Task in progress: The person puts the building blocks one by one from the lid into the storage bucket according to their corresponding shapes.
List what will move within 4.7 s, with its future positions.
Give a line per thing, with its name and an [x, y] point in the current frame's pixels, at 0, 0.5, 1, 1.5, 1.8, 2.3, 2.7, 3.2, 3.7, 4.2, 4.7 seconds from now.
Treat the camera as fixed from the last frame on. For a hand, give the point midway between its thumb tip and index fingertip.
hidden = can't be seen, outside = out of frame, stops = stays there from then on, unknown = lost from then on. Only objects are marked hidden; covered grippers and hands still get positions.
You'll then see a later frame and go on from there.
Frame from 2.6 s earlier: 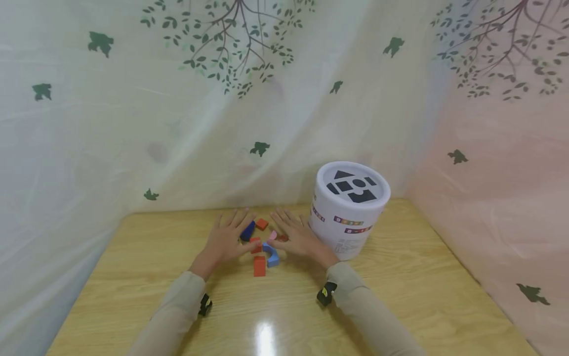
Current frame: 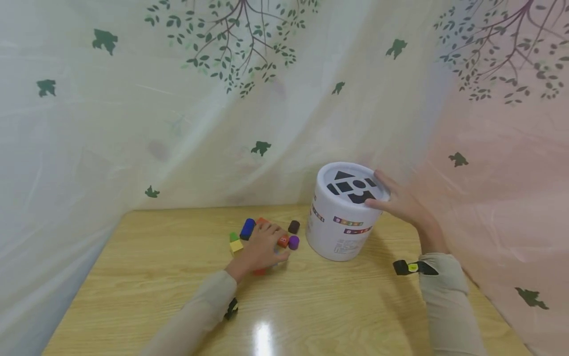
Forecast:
white shape-sorter bucket with lid: [346, 212] [341, 212] [338, 214] stops
purple cylinder block: [293, 242] [293, 242] [294, 241] [291, 242] [289, 243] [287, 235] [287, 208] [303, 178] [327, 173] [343, 175] [346, 176]
left hand: [290, 243] [294, 240] [295, 241] [293, 242] [291, 244] [289, 235] [289, 208] [303, 177] [328, 172] [344, 173] [347, 175]
right hand: [371, 185] [365, 187] stops

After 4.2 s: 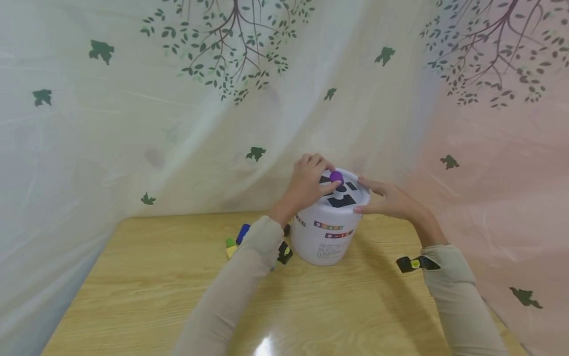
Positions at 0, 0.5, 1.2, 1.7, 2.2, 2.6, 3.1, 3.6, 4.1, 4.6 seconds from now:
dark brown cylinder block: [287, 230] [287, 230] [287, 230] [287, 230] [287, 230] [287, 230] [287, 230] [287, 230] [277, 226] [276, 224]
left hand: [337, 177] [341, 178] [342, 181] [332, 177] [301, 178] [277, 196] [271, 213] [281, 217] [285, 221] [281, 226]

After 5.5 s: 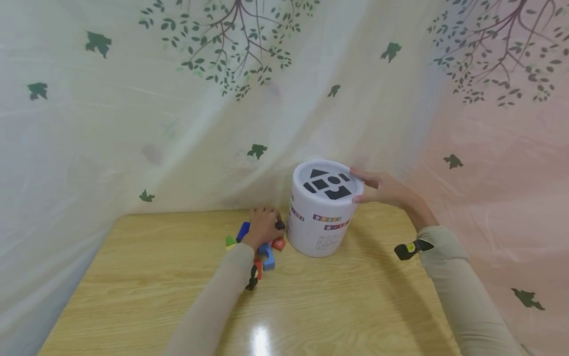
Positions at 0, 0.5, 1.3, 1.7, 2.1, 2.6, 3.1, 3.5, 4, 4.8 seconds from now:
dark brown cylinder block: [280, 224] [278, 217] [281, 186] [293, 169] [316, 169] [328, 173] [335, 175] [334, 177] [334, 179] hidden
left hand: [282, 226] [281, 217] [283, 186] [294, 169] [317, 169] [329, 173] [336, 174] stops

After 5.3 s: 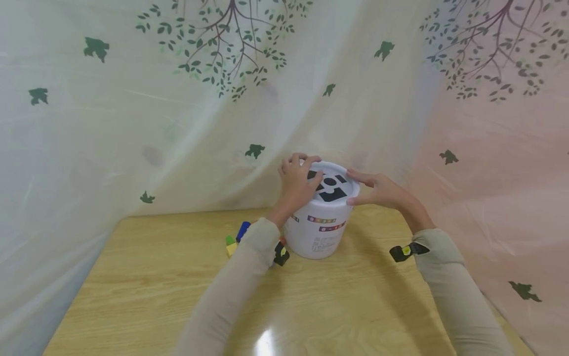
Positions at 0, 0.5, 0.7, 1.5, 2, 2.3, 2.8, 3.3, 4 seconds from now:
left hand: [321, 164] [284, 159] [274, 169] [247, 210] [246, 224] [246, 228] [246, 229] [247, 229] [250, 226]

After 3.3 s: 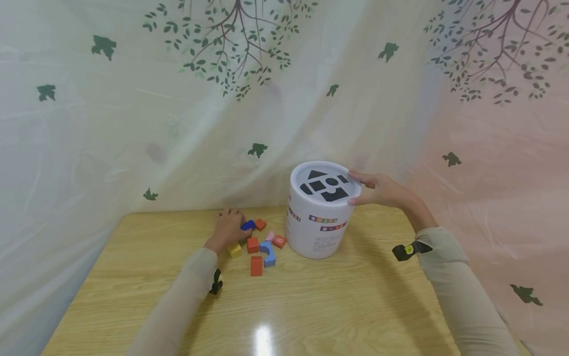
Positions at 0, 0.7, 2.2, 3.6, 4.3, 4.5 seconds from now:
dark blue cylinder block: [248, 225] [250, 223] [291, 161] [332, 167] [335, 173] [334, 175]
left hand: [249, 228] [252, 225] [291, 158] [335, 168] [336, 172] [335, 173]

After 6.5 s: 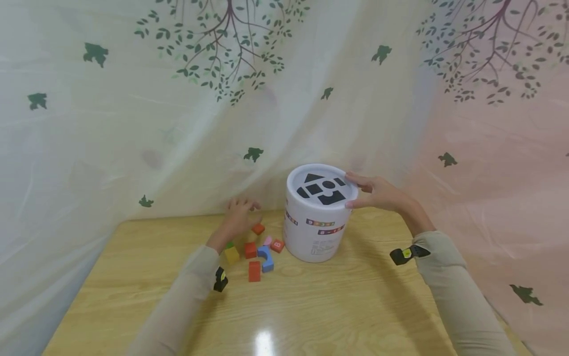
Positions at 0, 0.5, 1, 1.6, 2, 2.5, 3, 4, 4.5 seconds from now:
orange-red square block: [258, 228] [258, 228] [258, 228] [258, 228] [257, 227] [257, 218] [262, 199] [307, 178] [312, 183]
left hand: [262, 213] [260, 225] [261, 227] [261, 230] [259, 231] [260, 221] [263, 200] [308, 180] [314, 184]

